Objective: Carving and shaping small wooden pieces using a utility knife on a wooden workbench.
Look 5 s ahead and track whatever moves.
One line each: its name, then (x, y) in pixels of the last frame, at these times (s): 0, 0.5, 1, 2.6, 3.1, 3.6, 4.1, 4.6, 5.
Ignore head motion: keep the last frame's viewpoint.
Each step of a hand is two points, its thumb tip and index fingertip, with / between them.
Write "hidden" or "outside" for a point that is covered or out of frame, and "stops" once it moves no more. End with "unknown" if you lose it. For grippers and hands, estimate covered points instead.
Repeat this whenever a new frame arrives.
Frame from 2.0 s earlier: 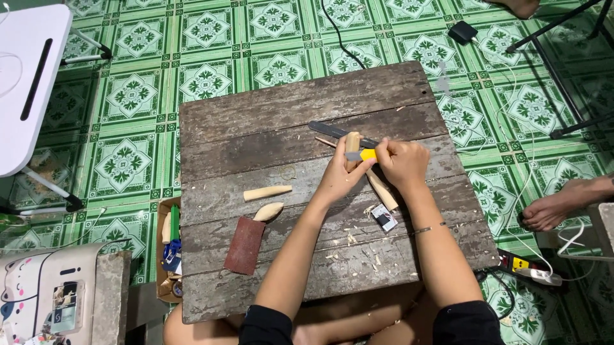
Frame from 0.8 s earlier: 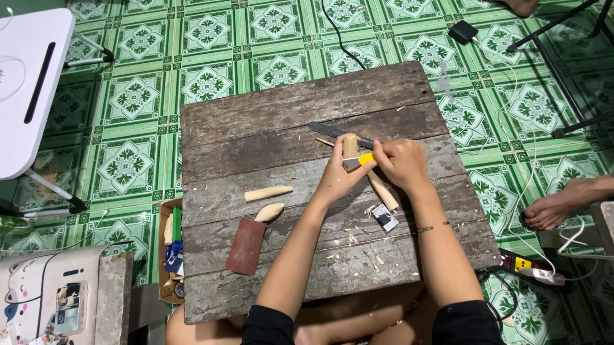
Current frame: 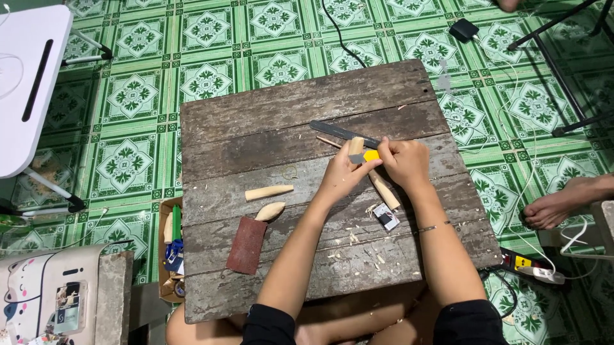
yellow utility knife: (372, 155) (371, 154) (370, 155) (373, 153) (373, 149) (375, 148) (355, 142) (352, 159) (355, 162)
short thick wooden dowel piece: (356, 150) (354, 150) (354, 150) (345, 145) (345, 142) (344, 142) (331, 139) (337, 142) (336, 146)
left hand: (380, 162)/(364, 156) (381, 162)/(364, 151) (381, 162)/(365, 150) (361, 152)/(355, 158) (362, 147)/(356, 152) (361, 147)/(357, 152) (348, 143)/(346, 151) (358, 147)/(347, 142) (361, 155)/(347, 152)

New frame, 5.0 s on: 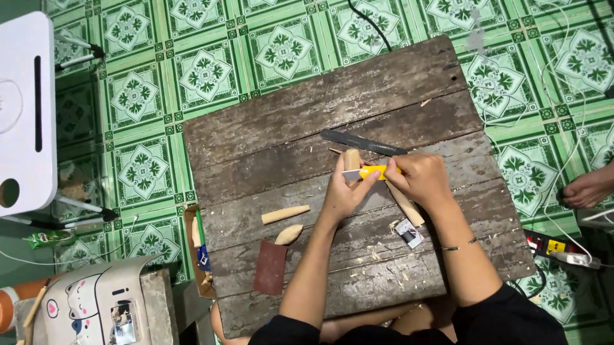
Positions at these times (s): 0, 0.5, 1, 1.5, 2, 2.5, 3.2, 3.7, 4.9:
right hand: (388, 161)/(401, 176) (391, 159)/(404, 178) (394, 158)/(406, 178) (396, 157)/(408, 178) (391, 157)/(396, 179) (380, 163)/(388, 178) (389, 159)/(401, 175) (394, 155)/(399, 174) (390, 163)/(402, 182)

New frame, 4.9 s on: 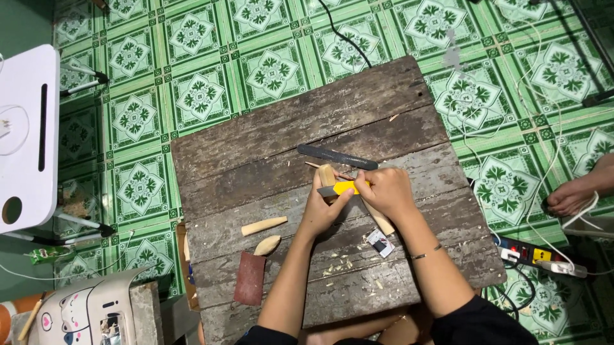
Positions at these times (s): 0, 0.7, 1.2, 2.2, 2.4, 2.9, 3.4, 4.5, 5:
left hand: (353, 188)/(338, 179) (354, 192)/(339, 181) (354, 188)/(338, 179) (348, 183)/(325, 163) (349, 186)/(334, 162) (352, 188)/(342, 176) (351, 186)/(340, 171) stops
right hand: (360, 175)/(373, 192) (364, 171)/(374, 188) (365, 169)/(371, 185) (358, 168)/(362, 183) (359, 171)/(366, 186) (363, 166)/(372, 188) (366, 165)/(370, 189) (361, 166)/(368, 184) (362, 165)/(369, 183)

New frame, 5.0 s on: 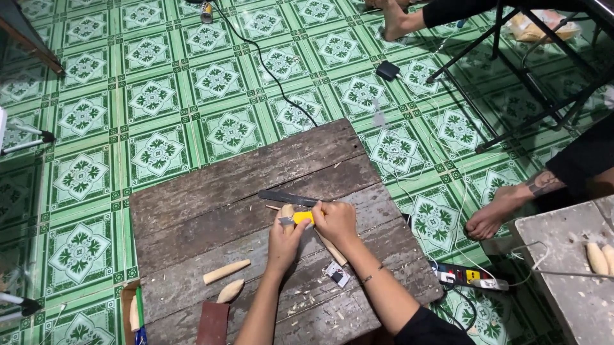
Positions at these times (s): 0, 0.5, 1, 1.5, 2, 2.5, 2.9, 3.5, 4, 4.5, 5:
yellow utility knife: (304, 218) (304, 213) (306, 220) (308, 217) (307, 217) (305, 213) (308, 221) (308, 215) (310, 219) (313, 202) (337, 190)
short thick wooden dowel piece: (287, 216) (286, 216) (287, 217) (288, 219) (286, 219) (285, 223) (289, 218) (288, 220) (290, 216) (290, 220) (313, 211)
left hand: (309, 220)/(294, 211) (304, 217)/(291, 213) (312, 223)/(298, 219) (313, 220)/(299, 219) (311, 219)/(297, 221) (305, 217)/(293, 223) (312, 225)/(298, 221) (310, 219)/(298, 217) (314, 224)/(298, 222) (308, 223)/(287, 207) (291, 267)/(273, 246)
right hand: (317, 205)/(324, 221) (316, 204)/(321, 221) (316, 205)/(327, 223) (320, 203)/(330, 222) (319, 203)/(327, 221) (317, 203)/(324, 223) (318, 205)/(330, 222) (320, 203)/(328, 221) (321, 203)/(331, 221) (317, 194)/(324, 211) (313, 198)/(318, 203)

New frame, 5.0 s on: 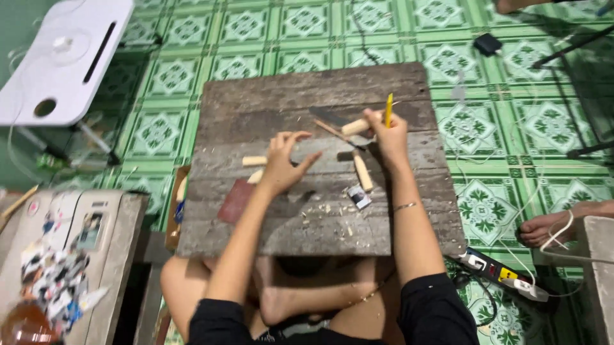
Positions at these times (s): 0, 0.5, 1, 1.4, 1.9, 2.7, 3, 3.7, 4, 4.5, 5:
yellow utility knife: (389, 110) (380, 115) (388, 112) (383, 114) (387, 111) (369, 120) (384, 114) (360, 139) stops
short thick wooden dowel piece: (358, 126) (351, 132) (357, 128) (353, 131) (357, 129) (343, 143) (341, 127) stops
left hand: (320, 159)/(311, 137) (248, 325)/(251, 326) (221, 289)/(214, 284) (227, 299)/(218, 297) (225, 298)/(218, 289) (350, 169)/(340, 131) (349, 136)/(338, 118) (355, 139)/(350, 132) (354, 139)/(349, 130) (354, 140)/(346, 134) (359, 138)/(351, 130)
right hand: (361, 111)/(366, 120) (359, 114)/(361, 123) (366, 110)/(364, 121) (361, 113)/(362, 123) (366, 111)/(365, 122) (344, 120)/(347, 126) (400, 100)/(370, 115) (369, 127)/(378, 144) stops

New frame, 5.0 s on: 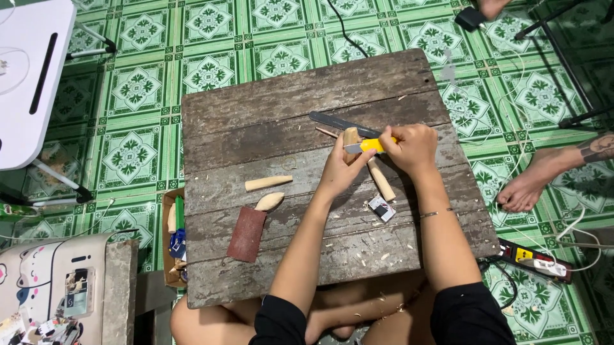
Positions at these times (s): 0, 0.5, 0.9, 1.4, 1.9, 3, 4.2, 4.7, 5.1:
right hand: (385, 132)/(394, 149) (387, 132)/(394, 149) (387, 130)/(394, 148) (385, 129)/(393, 150) (387, 128)/(392, 149) (388, 130)/(395, 150) (388, 128)/(397, 148) (390, 127)/(396, 147) (395, 123)/(398, 148)

